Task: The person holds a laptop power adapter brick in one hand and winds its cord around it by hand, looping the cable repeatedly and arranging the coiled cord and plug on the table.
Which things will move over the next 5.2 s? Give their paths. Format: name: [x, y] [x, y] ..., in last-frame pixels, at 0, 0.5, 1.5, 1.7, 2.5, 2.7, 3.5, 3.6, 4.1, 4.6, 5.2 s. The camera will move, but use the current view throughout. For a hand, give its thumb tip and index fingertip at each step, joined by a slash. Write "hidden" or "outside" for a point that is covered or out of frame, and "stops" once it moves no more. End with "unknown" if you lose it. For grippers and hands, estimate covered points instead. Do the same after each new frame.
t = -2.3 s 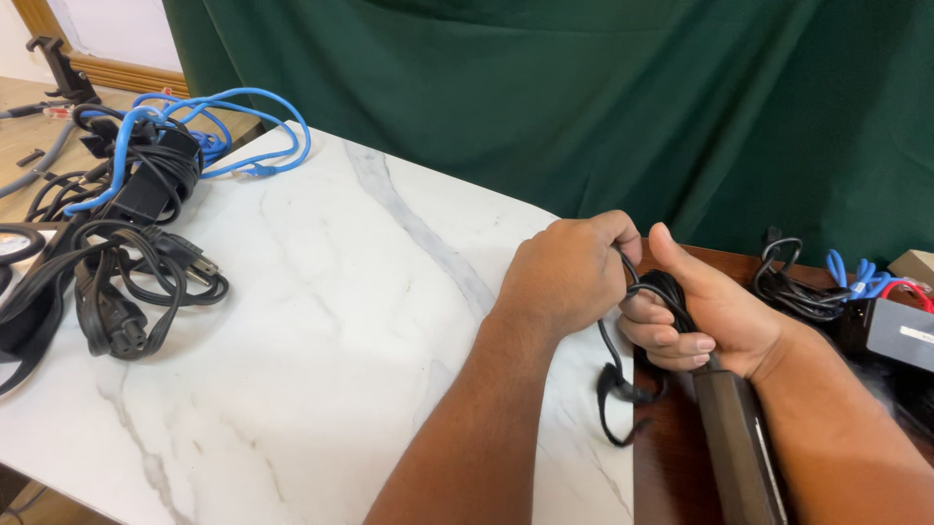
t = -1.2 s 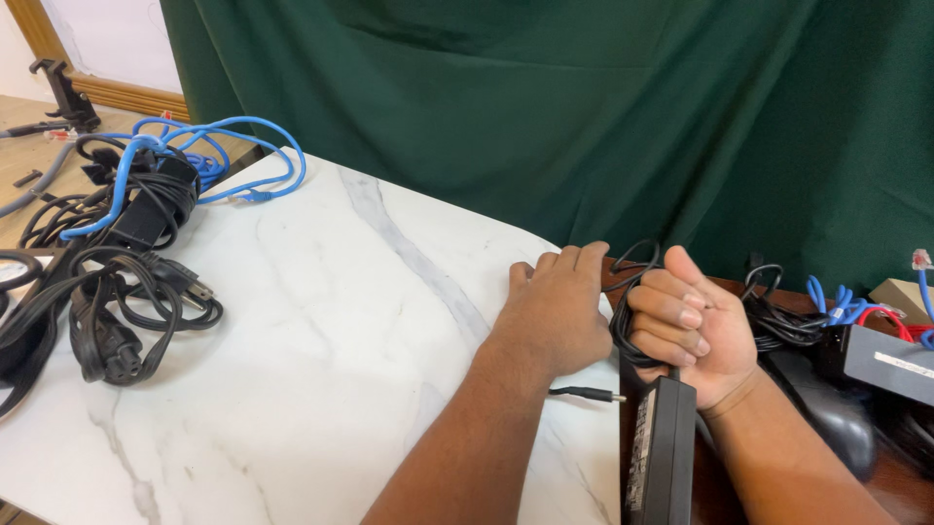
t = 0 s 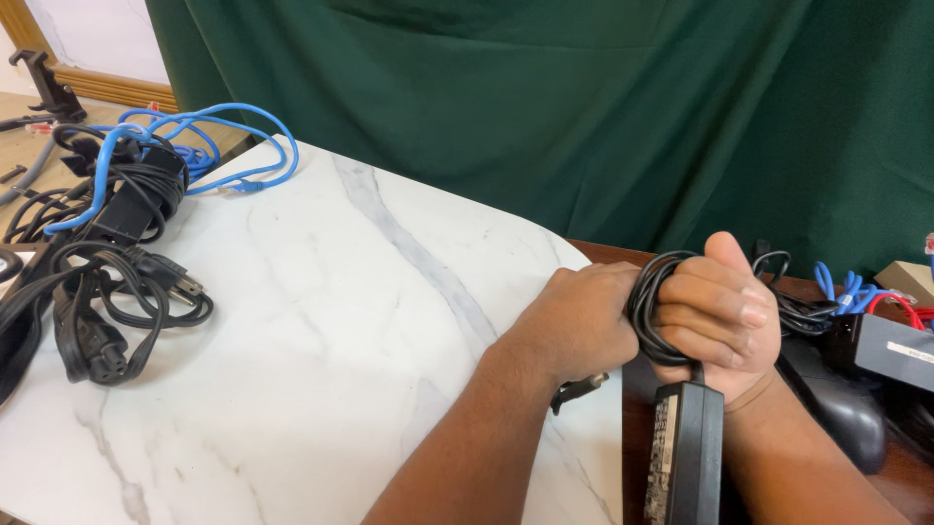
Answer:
black laptop power adapter with cord: [684, 456] [634, 379] [650, 428] [662, 452] [702, 476] [716, 486] [738, 498] [738, 495] [646, 400] [663, 418] [656, 420]
left hand: [636, 327]/[648, 308] [641, 289]/[622, 343] [645, 305]/[642, 295] [648, 297]/[634, 295] [679, 295]/[659, 283] [676, 302]/[656, 299] [642, 319]/[650, 316] [636, 317]/[643, 318] [633, 331]/[635, 358] [675, 322]/[658, 317] [670, 305]/[663, 303]
right hand: [724, 229]/[761, 306] [739, 226]/[715, 210] [642, 251]/[611, 290] [639, 247]/[618, 305] [662, 233]/[648, 321] [668, 236]/[665, 348] [690, 286]/[739, 371] [697, 273]/[743, 357] [718, 222]/[696, 248] [684, 239]/[646, 269] [720, 225]/[624, 256]

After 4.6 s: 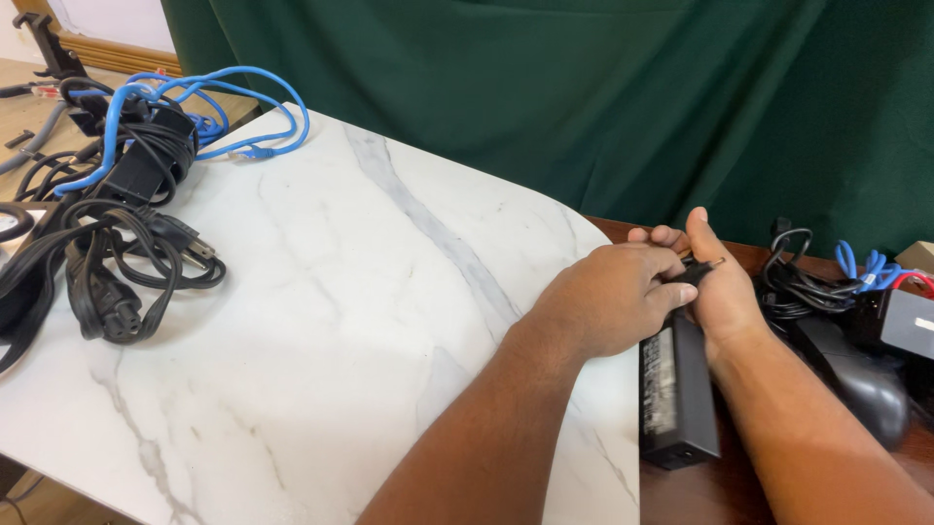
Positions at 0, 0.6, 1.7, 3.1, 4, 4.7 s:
black laptop power adapter with cord: [677, 391] [671, 392] [677, 394] [678, 417] [699, 379] [703, 381]
left hand: [694, 292]/[676, 289] [691, 275]/[682, 274] [702, 277]/[692, 281] [687, 246]/[671, 248] [651, 233]/[625, 233] [662, 268]/[642, 278]
right hand: [706, 210]/[664, 241] [746, 194]/[643, 225] [747, 196]/[642, 219] [705, 250]/[623, 242] [743, 250]/[716, 201] [746, 255]/[727, 214]

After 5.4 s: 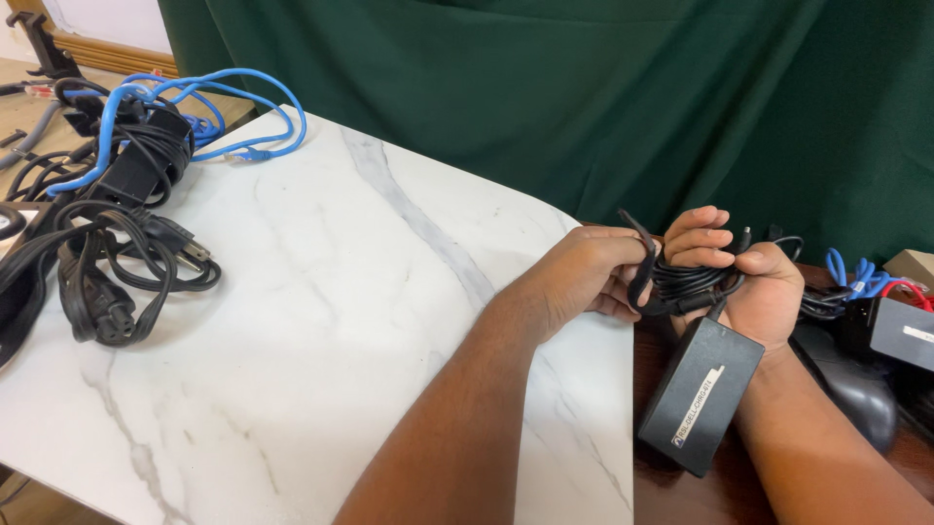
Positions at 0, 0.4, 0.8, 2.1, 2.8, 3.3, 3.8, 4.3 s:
black laptop power adapter with cord: [700, 395] [707, 408] [718, 412] [716, 402] [663, 393] [662, 394] [668, 411] [662, 412]
left hand: [644, 247]/[653, 267] [644, 242]/[663, 275] [697, 316]/[672, 316] [684, 301]/[661, 243] [655, 288]/[653, 250] [638, 277]/[622, 242] [617, 266]/[601, 229] [617, 265]/[602, 236]
right hand: [748, 260]/[727, 220] [758, 266]/[763, 247] [776, 233]/[792, 261] [705, 216]/[670, 213] [662, 227]/[658, 190] [646, 248]/[624, 209] [666, 253]/[619, 224] [645, 234]/[615, 234]

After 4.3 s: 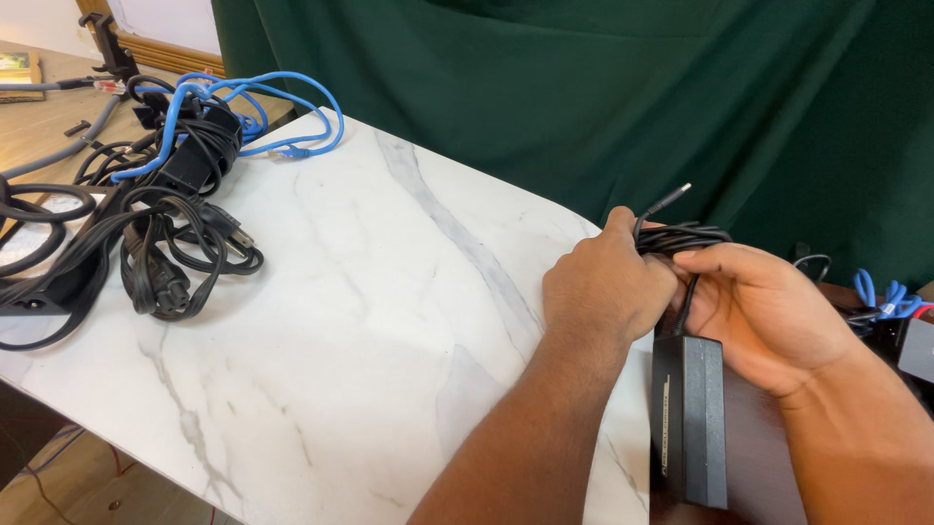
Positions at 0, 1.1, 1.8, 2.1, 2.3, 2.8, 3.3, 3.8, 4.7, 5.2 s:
black laptop power adapter with cord: [690, 420] [702, 419] [706, 418] [710, 421] [711, 423] [709, 422] [716, 430] [722, 441] [732, 423] [692, 398]
left hand: [650, 270]/[635, 241] [678, 325]/[648, 288] [681, 277]/[635, 294] [690, 273]/[638, 270] [686, 271]/[637, 288] [678, 265]/[632, 284] [697, 267]/[637, 283] [699, 262]/[637, 291] [665, 239]/[624, 276] [630, 187]/[628, 225]
right hand: [681, 241]/[649, 240] [721, 262]/[660, 249] [675, 270]/[654, 274] [677, 270]/[654, 269] [674, 270]/[645, 265] [665, 280]/[646, 276] [664, 278]/[646, 286] [679, 268]/[652, 276] [657, 291]/[644, 279] [678, 255]/[675, 236]

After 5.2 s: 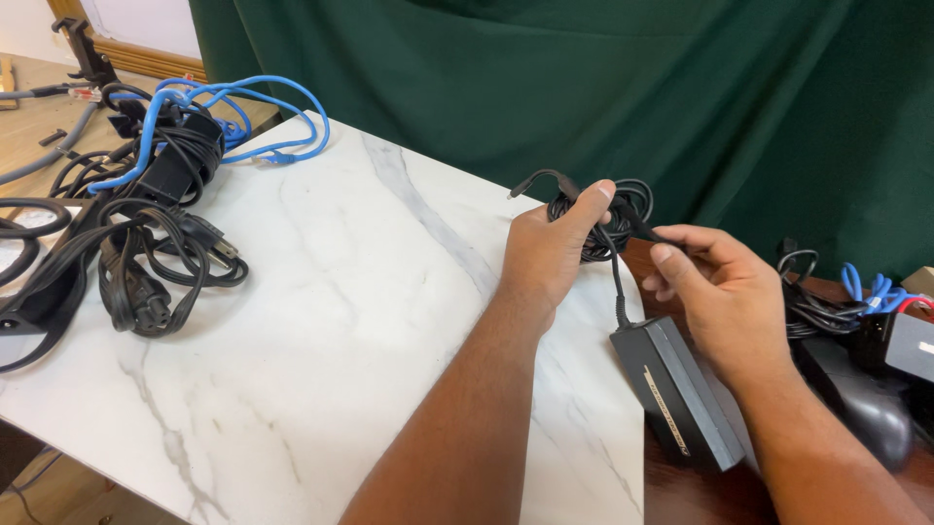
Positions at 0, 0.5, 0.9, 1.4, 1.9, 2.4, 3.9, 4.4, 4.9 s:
black laptop power adapter with cord: [676, 394] [693, 408] [700, 431] [711, 446] [716, 441] [697, 446] [685, 409] [687, 421] [689, 422]
left hand: [609, 186]/[609, 223] [631, 210]/[630, 233] [632, 238]/[615, 233] [642, 264]/[628, 244] [623, 260]/[602, 230] [600, 254]/[598, 234] [654, 278]/[634, 295] [667, 277]/[647, 279] [669, 261]/[630, 273]
right hand: [659, 252]/[655, 233] [691, 231]/[645, 243] [660, 244]/[648, 244] [663, 252]/[648, 252] [635, 276]/[627, 265] [601, 298]/[608, 264] [680, 245]/[688, 267] [653, 280]/[646, 277] [644, 277]/[643, 278]

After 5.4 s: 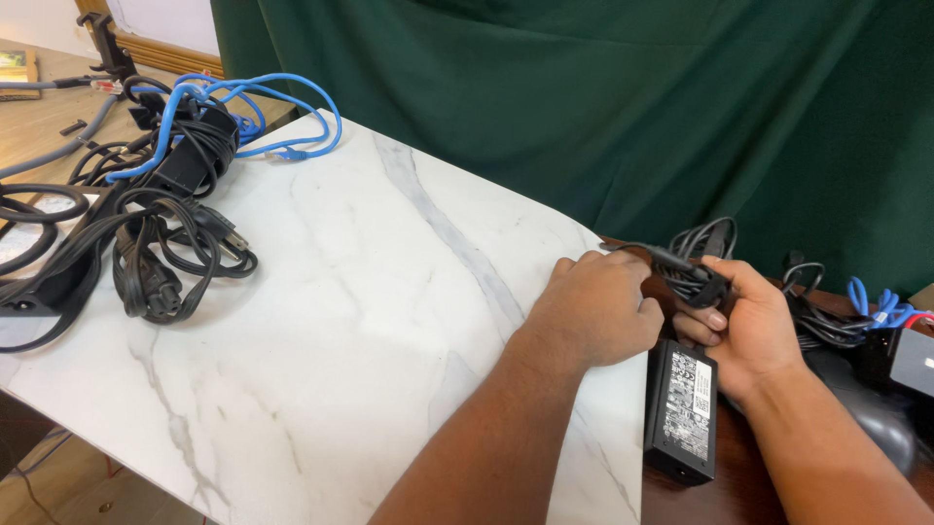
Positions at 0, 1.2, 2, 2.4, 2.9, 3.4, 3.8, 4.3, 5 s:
black laptop power adapter with cord: [682, 410] [686, 425] [685, 434] [687, 442] [689, 443] [690, 444] [692, 449] [710, 445] [702, 428]
left hand: [649, 307]/[643, 284] [675, 283]/[663, 271] [645, 280]/[655, 268] [650, 274]/[663, 264] [642, 277]/[642, 270] [635, 260]/[637, 263] [643, 257]/[648, 247] [615, 254]/[608, 243] [659, 277]/[667, 257]
right hand: [713, 252]/[710, 277] [669, 264]/[675, 276] [696, 268]/[673, 280] [684, 271]/[679, 292] [694, 266]/[678, 288] [650, 280]/[652, 299] [642, 279]/[631, 293] [654, 290]/[655, 297] [708, 264]/[684, 267]

